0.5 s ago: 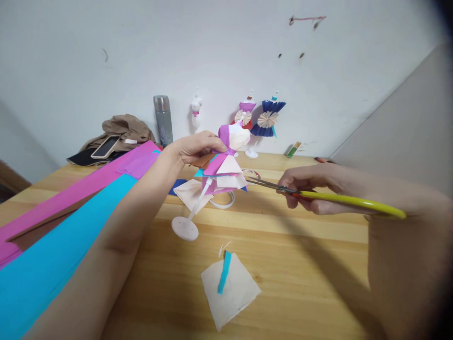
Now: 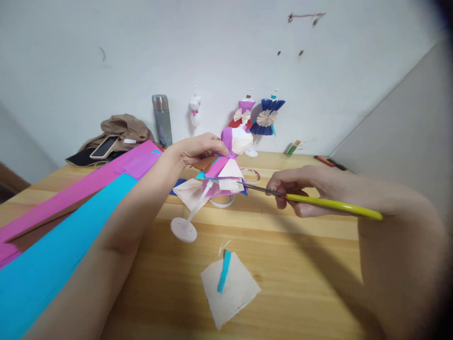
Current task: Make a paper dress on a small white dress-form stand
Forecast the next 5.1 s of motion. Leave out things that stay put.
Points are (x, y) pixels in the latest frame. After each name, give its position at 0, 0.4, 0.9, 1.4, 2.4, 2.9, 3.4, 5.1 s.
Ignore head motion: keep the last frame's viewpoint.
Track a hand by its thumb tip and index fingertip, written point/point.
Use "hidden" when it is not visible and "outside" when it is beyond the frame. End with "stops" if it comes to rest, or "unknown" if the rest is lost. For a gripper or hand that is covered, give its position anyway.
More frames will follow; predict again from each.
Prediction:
small white dress form with purple and multicolored paper dress: (224, 167) (225, 171) (229, 180) (222, 158) (227, 150) (231, 152) (231, 153) (233, 162)
scissors with red and yellow handles: (285, 196) (284, 199) (281, 205) (291, 206) (265, 199) (259, 193) hidden (250, 228)
left hand: (230, 158)/(224, 154) (230, 162)/(225, 160) (239, 172)/(235, 170) (229, 148)/(220, 143) (231, 136)/(224, 138) (238, 139)/(232, 143) (238, 141)/(234, 144) (240, 158)/(240, 152)
right hand: (284, 213)/(282, 204) (282, 215)/(283, 207) (278, 226)/(283, 212) (296, 230)/(298, 213) (261, 217)/(264, 205) (256, 208)/(260, 202) unknown

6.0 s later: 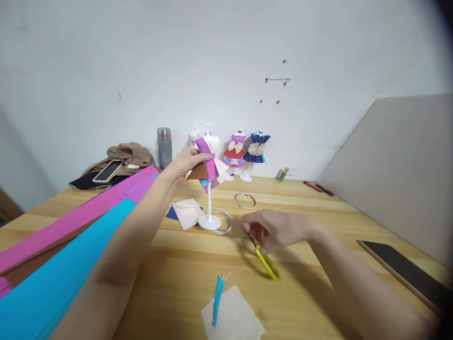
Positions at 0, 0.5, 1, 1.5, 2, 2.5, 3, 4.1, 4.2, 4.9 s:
small white dress form with purple and multicolored paper dress: (210, 168) (210, 163) (203, 153) (220, 159) (232, 167) (246, 166) (245, 185) (255, 203) (258, 199) (251, 202)
scissors with red and yellow handles: (258, 247) (284, 219) (261, 237) (260, 225) stops
left hand: (216, 156)/(207, 162) (210, 147)/(204, 154) (200, 140)/(195, 148) (218, 146)/(213, 157) (236, 159)/(229, 167) (242, 171)/(239, 164) (240, 168)/(234, 174) (247, 176)/(234, 185) (249, 182)/(230, 193) (250, 199)/(238, 203)
right hand: (263, 256)/(255, 238) (270, 179)/(266, 198) (237, 211)/(244, 218) (242, 194)/(242, 204) (245, 198)/(250, 204) (258, 188)/(257, 195) (262, 186)/(258, 193) (277, 181)/(265, 182) stops

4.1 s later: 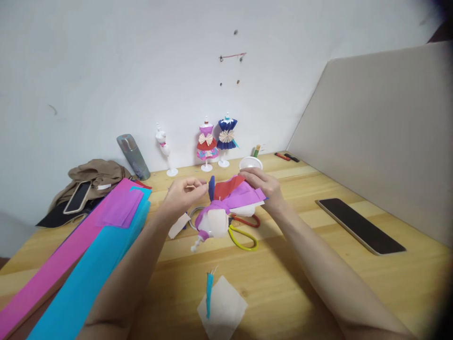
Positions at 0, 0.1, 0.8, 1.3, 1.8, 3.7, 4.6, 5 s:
small white dress form with purple and multicolored paper dress: (228, 203) (228, 204) (224, 205) (220, 197) (208, 182) (207, 186) (223, 181) (227, 212)
left hand: (212, 189)/(203, 198) (215, 195)/(201, 207) (220, 208)/(211, 212) (196, 171)/(195, 188) (181, 172)/(178, 183) (203, 180)/(199, 188) (189, 168)/(192, 192) (220, 187)/(232, 219)
right hand: (244, 179)/(235, 180) (244, 178)/(235, 180) (243, 177)/(237, 181) (243, 175)/(240, 180) (236, 184)/(237, 187) (200, 216)/(210, 217) (218, 194)/(217, 188) (233, 191)/(239, 197)

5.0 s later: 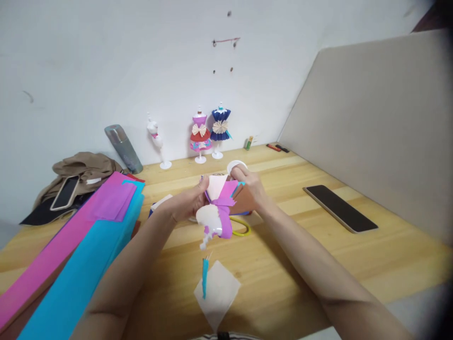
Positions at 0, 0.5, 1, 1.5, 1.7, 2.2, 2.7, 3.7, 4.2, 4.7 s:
small white dress form with purple and multicolored paper dress: (222, 200) (224, 212) (212, 203) (200, 194) (200, 202) (203, 223) (213, 234) (215, 239) (216, 241) hidden
scissors with red and yellow handles: (239, 224) (239, 224) (239, 224) (220, 211) (222, 209) (242, 209) (234, 214) (233, 219) stops
left hand: (215, 174)/(226, 207) (237, 205)/(237, 203) unknown
right hand: (226, 181)/(232, 186) (228, 172)/(229, 179) (234, 176)/(232, 178) (234, 220)/(225, 211) (237, 215)/(232, 212) (257, 235)/(250, 217) (246, 242)/(239, 227) (255, 240)/(227, 227) (247, 249)/(226, 228) (247, 249)/(226, 227)

